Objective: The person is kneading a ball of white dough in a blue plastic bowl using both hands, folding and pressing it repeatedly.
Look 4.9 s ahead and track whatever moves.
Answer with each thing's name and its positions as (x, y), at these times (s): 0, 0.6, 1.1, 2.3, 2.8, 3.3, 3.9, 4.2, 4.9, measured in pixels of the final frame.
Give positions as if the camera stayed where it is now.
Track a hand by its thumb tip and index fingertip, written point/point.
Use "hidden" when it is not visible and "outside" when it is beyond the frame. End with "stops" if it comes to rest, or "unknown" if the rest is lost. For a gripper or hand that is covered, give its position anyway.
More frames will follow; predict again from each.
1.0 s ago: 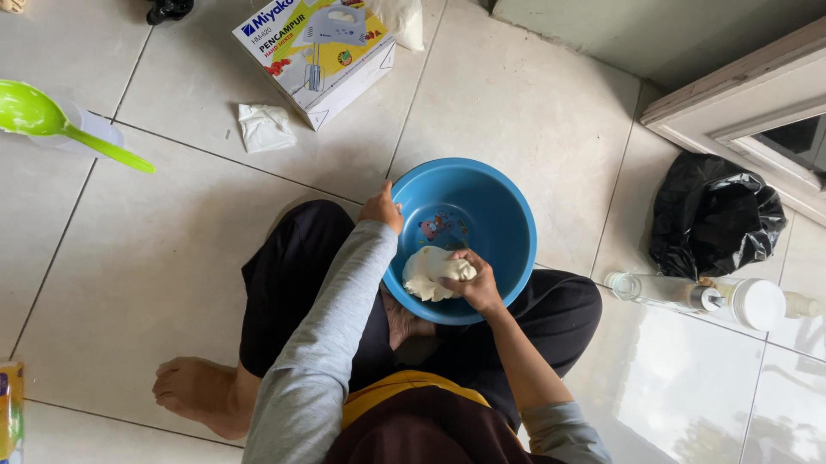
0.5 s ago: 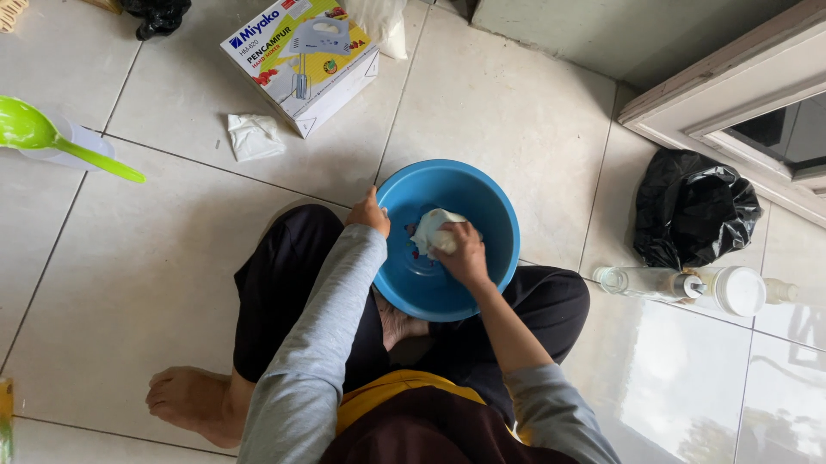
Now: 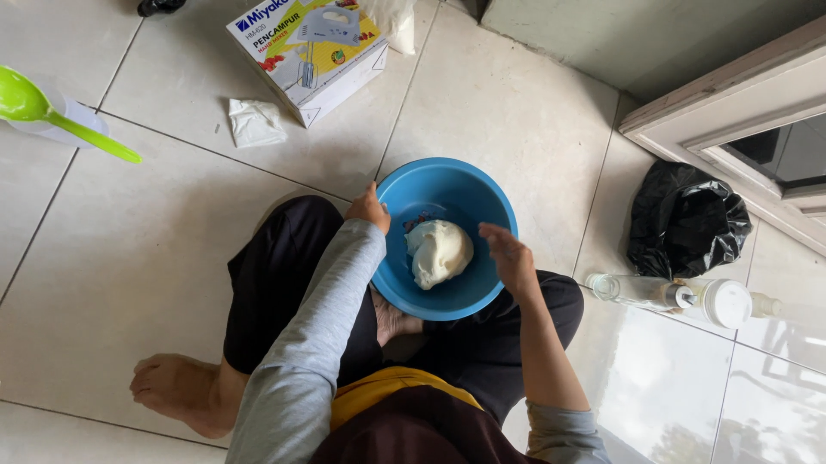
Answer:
white dough ball: (440, 253) (427, 252) (420, 260) (428, 268) (409, 259) (415, 246) (429, 270) (432, 292) (408, 258)
blue plastic bowl: (443, 238) (444, 238) (444, 240) (446, 246) (434, 254) (436, 251) (446, 253) (436, 261) (432, 258)
left hand: (383, 204)/(372, 186) (382, 204)/(375, 191) (383, 203)/(374, 189) (386, 196)/(385, 179) (409, 184)/(399, 173) (408, 183)/(398, 168) (393, 203)/(376, 185) (389, 199)/(385, 189) (403, 190)/(395, 179)
right hand: (483, 239)/(477, 231) (424, 212)/(428, 210) (411, 288)/(407, 270) (433, 274)/(439, 259) (393, 252)/(407, 223) (403, 213)/(413, 206) (402, 270)/(414, 237) (444, 315)/(418, 290) (406, 235)/(408, 223)

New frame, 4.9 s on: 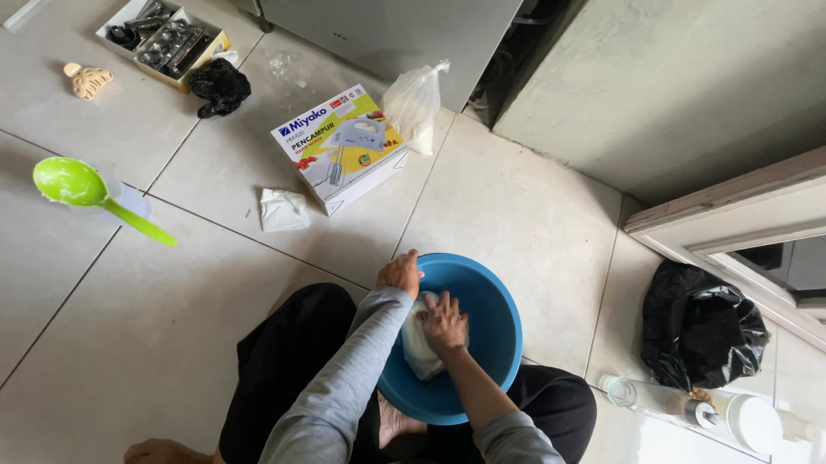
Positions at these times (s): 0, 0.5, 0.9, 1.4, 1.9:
white dough ball: (422, 336) (438, 327) (438, 343) (448, 322) (433, 331)
blue plastic bowl: (445, 338) (450, 331) (448, 333) (460, 319) (457, 323)
left hand: (420, 270)/(413, 260) (395, 289)/(381, 274) (404, 287)/(387, 271) (405, 281)/(395, 264) (402, 284)/(394, 268)
right hand: (421, 313)/(423, 302) (417, 321)/(412, 305) (462, 373)/(466, 342) (488, 297)/(486, 306) (423, 300)/(427, 293)

